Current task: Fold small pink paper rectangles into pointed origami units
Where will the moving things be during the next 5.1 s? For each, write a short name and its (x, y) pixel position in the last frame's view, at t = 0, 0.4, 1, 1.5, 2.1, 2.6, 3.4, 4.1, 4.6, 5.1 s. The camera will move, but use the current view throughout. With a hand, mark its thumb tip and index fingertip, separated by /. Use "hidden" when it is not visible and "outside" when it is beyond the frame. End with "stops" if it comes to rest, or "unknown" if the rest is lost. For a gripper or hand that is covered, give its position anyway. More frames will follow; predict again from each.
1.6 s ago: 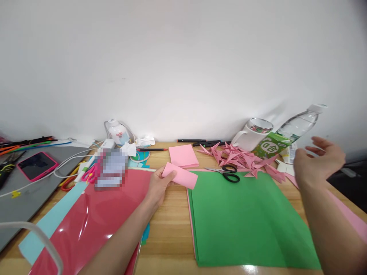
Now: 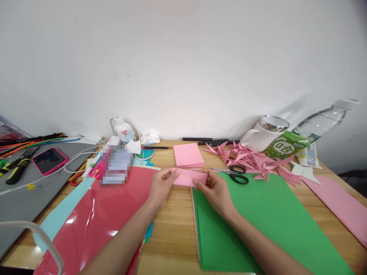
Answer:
small pink paper sheet: (189, 178) (189, 178) (189, 179) (189, 179) (189, 178) (189, 178) (190, 178) (189, 178) (190, 179) (195, 183)
left hand: (183, 172)/(183, 170) (182, 171)/(183, 170) (182, 171)/(183, 170) (182, 171)/(182, 169) (181, 171)/(182, 170) (180, 170)/(181, 168) (180, 170)/(181, 168) (180, 170)/(181, 169) (181, 171)/(182, 169) (186, 176)/(186, 178)
right hand: (194, 180)/(195, 174) (194, 180)/(195, 175) (194, 181)/(196, 176) (193, 181)/(196, 177) (193, 181)/(195, 176) (197, 175)/(196, 175) (200, 174)/(201, 180) (200, 174)/(204, 181) (201, 175)/(200, 177) (205, 176)/(208, 181)

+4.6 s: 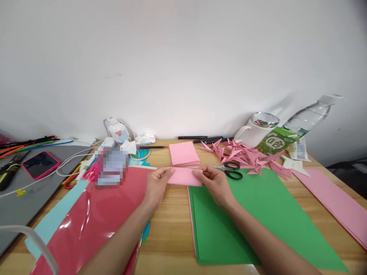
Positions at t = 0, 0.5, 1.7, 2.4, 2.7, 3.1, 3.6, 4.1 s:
small pink paper sheet: (185, 177) (191, 181) (217, 202) (217, 203) (216, 205) (213, 206) (214, 206) (219, 203)
left hand: (176, 169)/(177, 168) (181, 175)/(181, 176) (205, 197)/(210, 201) (210, 203)/(207, 211) (213, 201)/(210, 205) (212, 203)/(209, 207) (217, 213)/(215, 210) (219, 212)/(213, 209)
right hand: (195, 172)/(195, 175) (199, 173)/(203, 178) (229, 191)/(231, 196) (227, 194)/(221, 199) (227, 200)/(223, 208) (221, 209)/(223, 213) (221, 209)/(220, 217) (236, 211)/(233, 218)

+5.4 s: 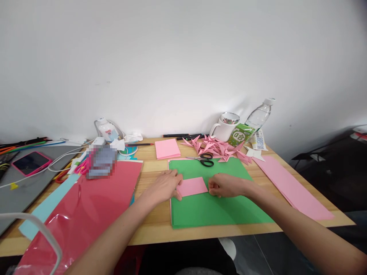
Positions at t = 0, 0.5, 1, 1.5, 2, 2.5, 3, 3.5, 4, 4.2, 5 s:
small pink paper sheet: (192, 187) (194, 191) (193, 186) (178, 175) (179, 177) (179, 175) (177, 183) stops
left hand: (182, 199)/(180, 188) (178, 195)/(183, 187) (177, 180)/(182, 179) (182, 174)/(183, 171) (173, 176)/(179, 173) (170, 172)/(175, 167) (182, 182)/(180, 185) (181, 182)/(178, 185) (181, 182)/(177, 185) stops
right hand: (215, 192)/(217, 196) (200, 176)/(199, 177) (192, 184)/(193, 182) (177, 173)/(179, 174) (184, 169)/(184, 169) (183, 168)/(184, 166) (179, 176)/(180, 171) (181, 175)/(183, 173) (181, 177)/(183, 174) stops

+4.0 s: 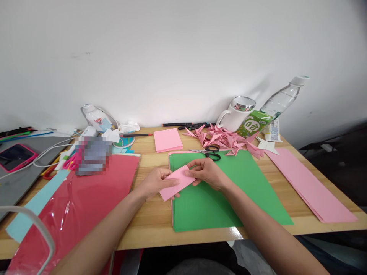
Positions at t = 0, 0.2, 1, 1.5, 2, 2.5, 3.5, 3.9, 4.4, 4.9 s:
small pink paper sheet: (177, 182) (177, 182) (178, 183) (178, 183) (178, 183) (177, 183) (180, 183) (191, 184) stops
left hand: (183, 182)/(179, 183) (183, 183)/(179, 184) (185, 185)/(177, 185) (184, 185)/(179, 185) (184, 186)/(179, 184) (184, 187)/(178, 184) (183, 188)/(179, 184) (190, 189)/(188, 185) (189, 187)/(186, 177) (191, 192)/(190, 193)
right hand: (183, 176)/(185, 171) (183, 177)/(186, 172) (183, 178)/(186, 172) (183, 178)/(186, 172) (183, 176)/(185, 172) (184, 175)/(186, 171) (188, 185)/(187, 174) (200, 187)/(197, 176) (203, 186)/(203, 174) (201, 190)/(197, 193)

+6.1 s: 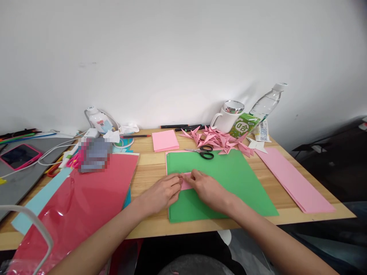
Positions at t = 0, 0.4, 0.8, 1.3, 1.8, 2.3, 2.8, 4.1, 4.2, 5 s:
small pink paper sheet: (185, 182) (185, 181) (186, 181) (185, 180) (184, 179) (184, 179) (178, 178) (177, 174) (177, 174) (174, 177)
left hand: (180, 192)/(185, 193) (178, 195)/(184, 192) (177, 193)/(182, 192) (172, 194)/(174, 194) (172, 196)/(178, 192) (177, 200)/(180, 194) (177, 180)/(177, 176) (168, 175)/(172, 170) (169, 176)/(173, 170) (176, 207)/(181, 193)
right hand: (194, 183)/(183, 179) (199, 182)/(192, 178) (201, 180)/(197, 180) (201, 178)/(197, 177) (202, 176)/(198, 170) (201, 177)/(194, 171) (188, 159)/(184, 158) (183, 191)/(179, 189) (185, 191)/(182, 189) (184, 186)/(187, 188)

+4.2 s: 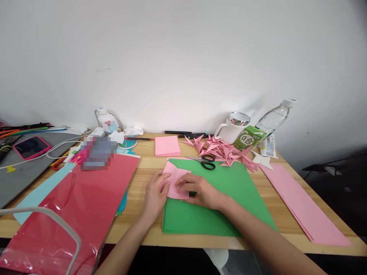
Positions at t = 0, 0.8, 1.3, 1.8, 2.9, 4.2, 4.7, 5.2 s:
left hand: (168, 182)/(173, 176) (172, 215)/(178, 202) (177, 213)/(179, 201) (188, 222)/(186, 199) (192, 231)/(186, 201) (194, 226)/(190, 202) (194, 227)/(190, 202) (195, 236)/(188, 200)
right hand: (183, 200)/(180, 198) (182, 195)/(185, 196) (182, 188)/(185, 191) (182, 184)/(186, 187) (182, 185)/(181, 185) stops

